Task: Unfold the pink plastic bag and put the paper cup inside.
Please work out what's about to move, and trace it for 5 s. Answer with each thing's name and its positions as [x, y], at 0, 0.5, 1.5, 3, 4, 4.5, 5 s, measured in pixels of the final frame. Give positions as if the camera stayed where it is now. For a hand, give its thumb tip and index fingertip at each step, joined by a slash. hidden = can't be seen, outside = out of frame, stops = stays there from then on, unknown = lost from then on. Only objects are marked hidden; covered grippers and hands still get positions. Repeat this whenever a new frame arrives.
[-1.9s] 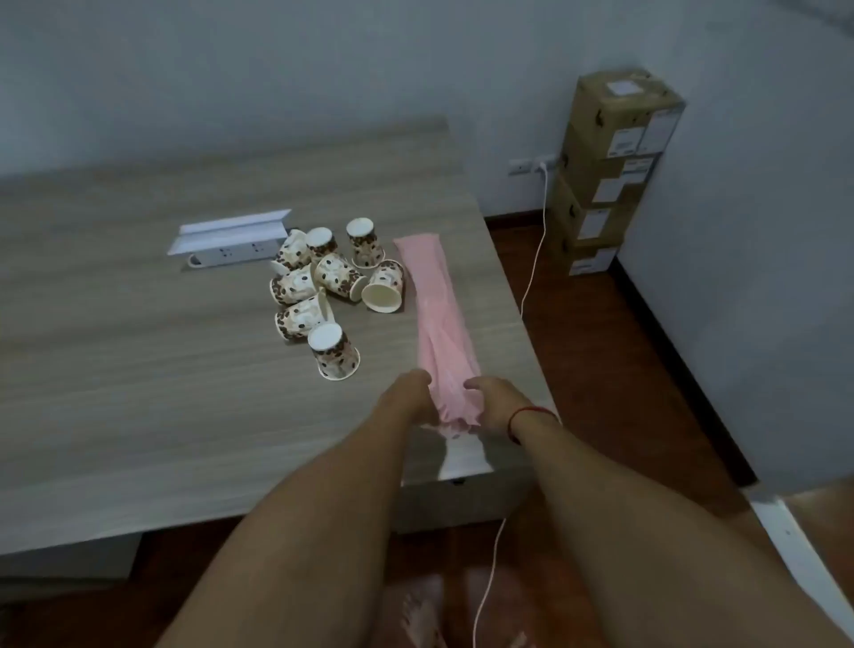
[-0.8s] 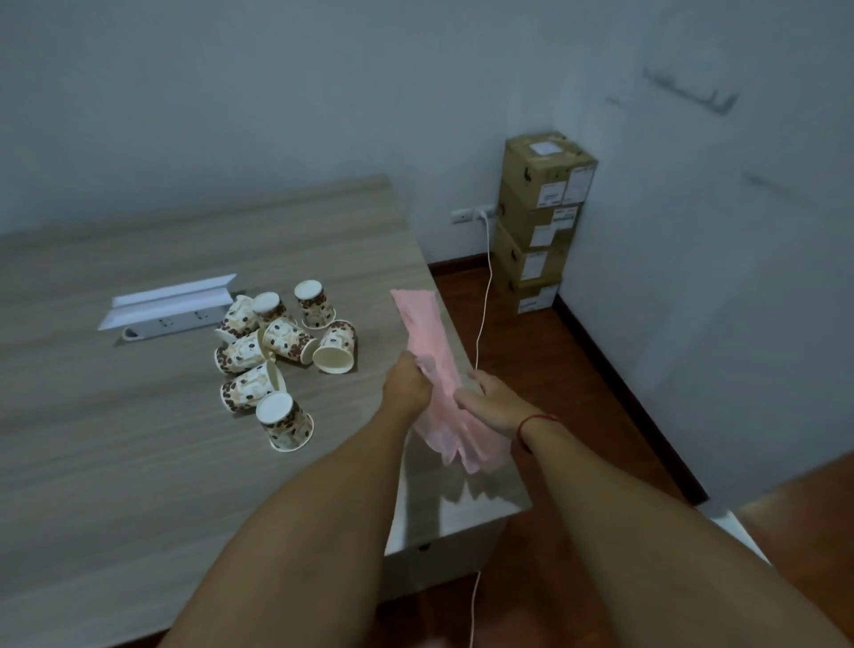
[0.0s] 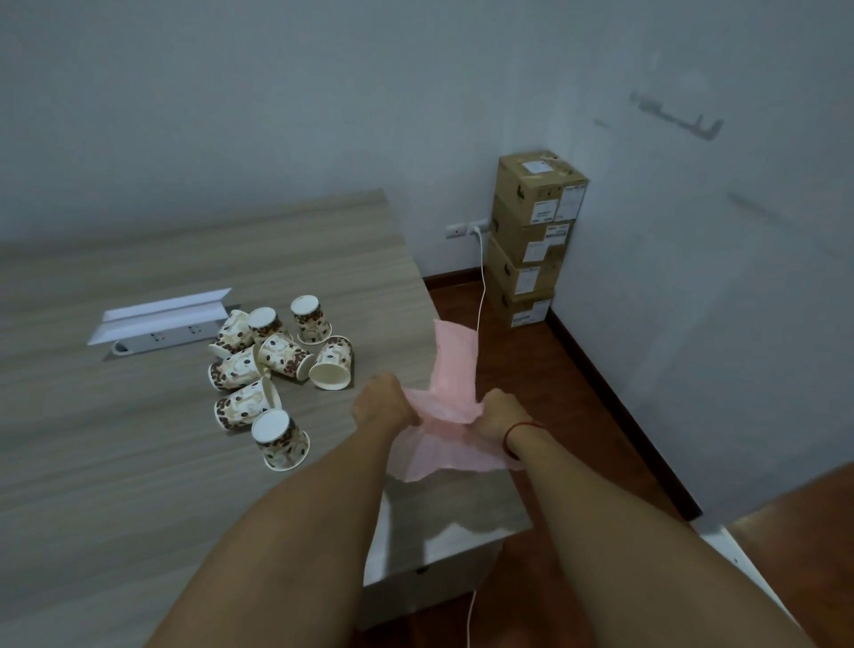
pink plastic bag: [450, 414] [448, 372] [435, 360] [436, 358] [399, 356] [394, 350] [398, 337]
patterned paper cup: [332, 363] [332, 363] [332, 363] [332, 363] [342, 350] [389, 335] hidden
left hand: [414, 418]/[390, 395] [421, 339]/[417, 330] [421, 387]/[412, 333] [416, 336]/[408, 342] [358, 359]/[323, 334] [396, 336]/[386, 326] [406, 331]/[412, 336]
right hand: [458, 425]/[473, 419] [504, 359]/[514, 365] [482, 330]/[484, 344] [478, 315]/[479, 325] [422, 318]/[438, 328] [408, 294]/[420, 308] [409, 287]/[416, 301]

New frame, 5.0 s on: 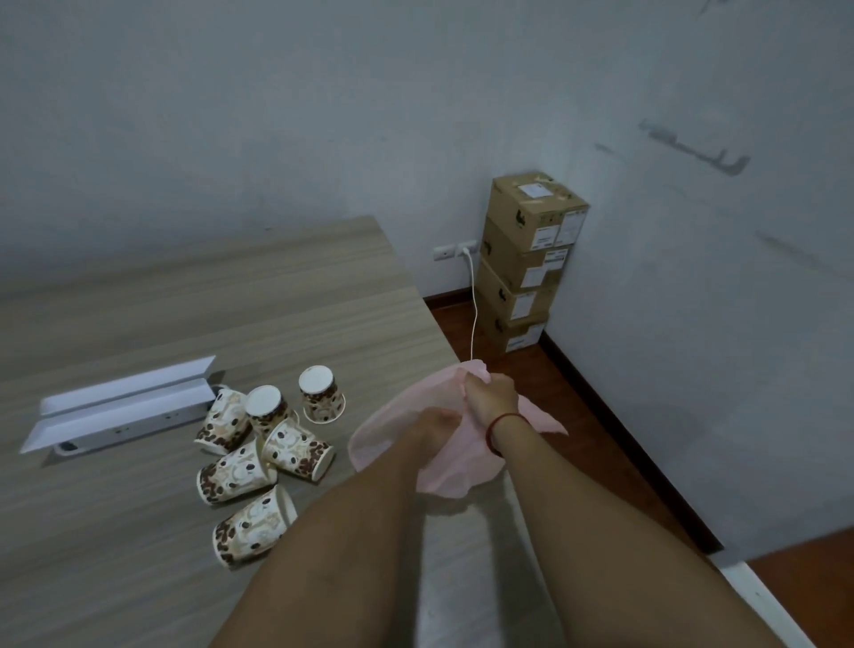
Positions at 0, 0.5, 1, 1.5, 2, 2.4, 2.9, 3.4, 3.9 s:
pink plastic bag: [454, 434] [429, 448] [415, 448] [424, 448] [494, 415] [510, 411] [463, 432] [442, 426] [450, 418]
patterned paper cup: [299, 452] [299, 452] [310, 459] [351, 434] [431, 423] [447, 416] [435, 438] [420, 436] [407, 434]
left hand: [455, 418]/[457, 419] [350, 404]/[337, 410] [303, 441]/[284, 424] [343, 397]/[337, 409] [441, 434]/[438, 437] [449, 424]/[461, 433] [386, 426]/[388, 426] [323, 390]/[312, 385] [336, 386]/[330, 366]
right hand: [466, 373]/[467, 382] [439, 391]/[459, 394] [432, 401]/[439, 405] [432, 399]/[440, 405] [450, 374]/[450, 382] [469, 377]/[458, 384] [442, 389]/[448, 390] [401, 376]/[426, 388] [422, 368]/[423, 388]

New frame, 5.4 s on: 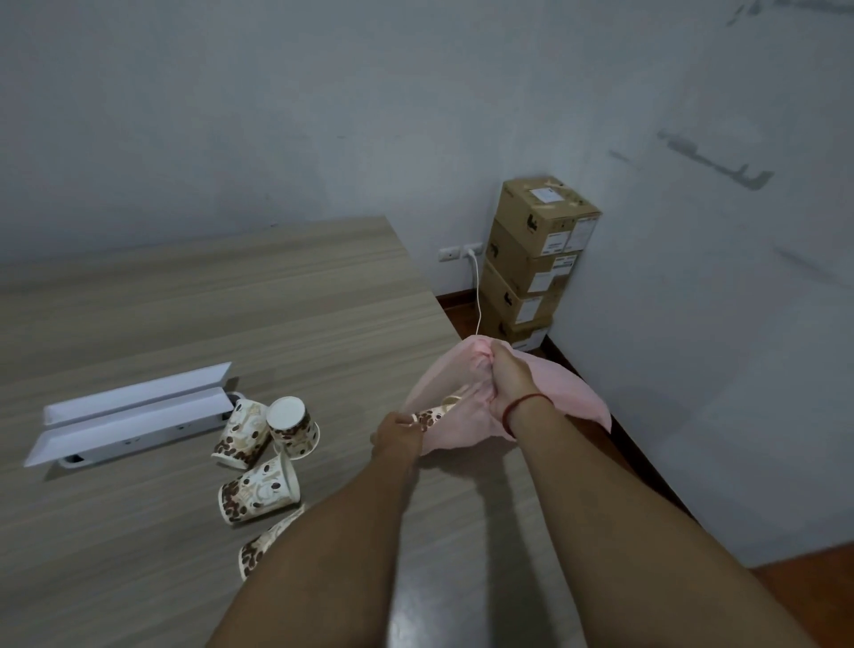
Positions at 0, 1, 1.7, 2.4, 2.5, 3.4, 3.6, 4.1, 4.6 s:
pink plastic bag: [480, 397] [497, 376] [467, 383] [404, 425] [405, 428] [413, 439] [416, 440] [398, 442] [392, 443]
patterned paper cup: [294, 426] [294, 426] [293, 432] [293, 438] [295, 440] [357, 388] [382, 391] hidden hidden
patterned paper cup: [243, 433] [243, 433] [243, 433] [243, 433] [243, 433] [243, 433] [243, 433] [283, 418] [293, 422]
left hand: [422, 421]/[418, 422] [420, 316]/[409, 314] [376, 313]/[366, 309] [293, 405]/[291, 391] [300, 416]/[296, 395] [345, 372]/[332, 376] [375, 414]/[370, 411] [286, 403]/[274, 389] [300, 416]/[291, 401]
right hand: [486, 342]/[472, 355] [544, 312]/[537, 311] [504, 277]/[500, 282] [409, 349]/[414, 357] [405, 350]/[412, 358] [399, 353]/[401, 362] [400, 352]/[398, 362] [388, 361]/[392, 370] [385, 370]/[383, 384]

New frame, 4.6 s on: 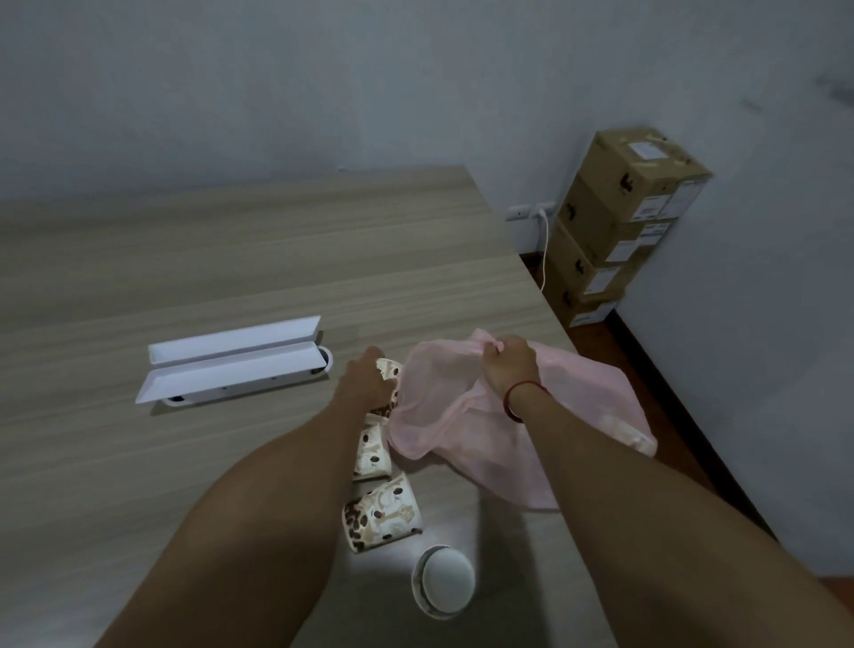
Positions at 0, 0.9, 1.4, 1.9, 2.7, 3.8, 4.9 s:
pink plastic bag: [496, 421] [521, 437] [530, 431] [515, 438] [525, 443] [556, 447] [584, 495]
patterned paper cup: [386, 385] [482, 415] [512, 415] [511, 436] [502, 443] hidden hidden
patterned paper cup: [370, 452] [370, 452] [370, 452] [370, 452] [393, 429] [534, 432] [594, 602]
patterned paper cup: [444, 581] [444, 581] [444, 581] [444, 581] [444, 581] [444, 581] [455, 604]
left hand: [391, 379]/[381, 362] [430, 359]/[438, 387] [483, 392]/[476, 400] [392, 372]/[395, 378] [411, 420]/[376, 385] [527, 385]/[511, 400] [492, 615]/[443, 548]
right hand: [492, 341]/[488, 356] [524, 351]/[524, 358] [523, 340]/[515, 348] [513, 355]/[510, 361] [512, 372]/[502, 380] [552, 373]/[536, 384] [571, 483]/[554, 487]

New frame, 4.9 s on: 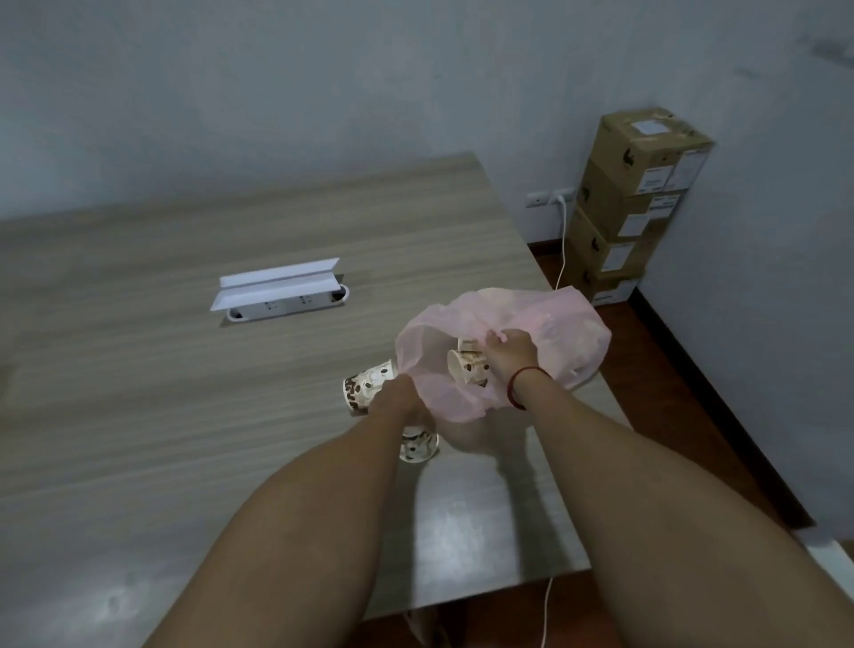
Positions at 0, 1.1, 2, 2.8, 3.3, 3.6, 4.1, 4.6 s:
pink plastic bag: [504, 345] [505, 350] [518, 338] [515, 332] [506, 334] [520, 332] [504, 330] [479, 295]
patterned paper cup: [418, 438] [457, 332] [479, 333] hidden hidden hidden hidden hidden
patterned paper cup: [370, 386] [370, 386] [370, 386] [416, 315] [466, 309] [481, 312] [480, 301] [488, 258]
left hand: [438, 434]/[410, 399] [453, 313]/[447, 333] [416, 341]/[421, 343] [415, 298]/[399, 325] [460, 301]/[469, 325] [471, 305]/[405, 315] [440, 336]/[435, 344] [430, 268]/[410, 257]
right hand: [490, 331]/[486, 344] [490, 305]/[477, 316] [490, 294]/[482, 305] [482, 283]/[471, 296] [496, 267]/[490, 278] [505, 274]/[489, 286] [523, 244]/[511, 256] [570, 225]/[573, 223]

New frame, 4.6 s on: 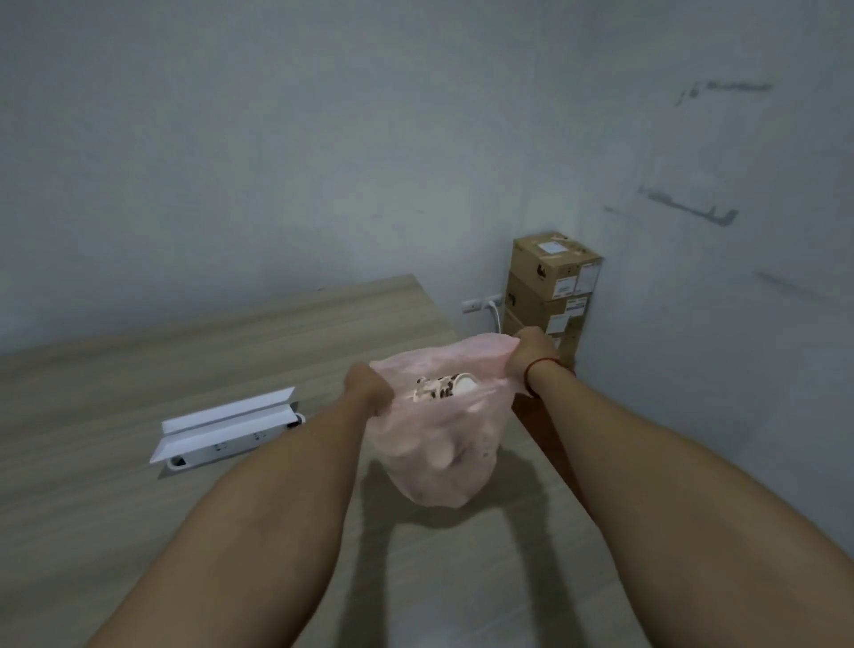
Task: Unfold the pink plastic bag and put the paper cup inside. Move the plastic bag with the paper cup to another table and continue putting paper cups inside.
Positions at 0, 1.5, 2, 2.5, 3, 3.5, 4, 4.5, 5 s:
pink plastic bag: [440, 421] [498, 405] [658, 456] outside hidden hidden hidden hidden hidden
left hand: [391, 400]/[371, 389] [443, 317]/[441, 320] [612, 329]/[595, 337] outside unknown
right hand: [509, 354]/[511, 350] [587, 333]/[587, 341] [844, 418]/[826, 426] outside unknown

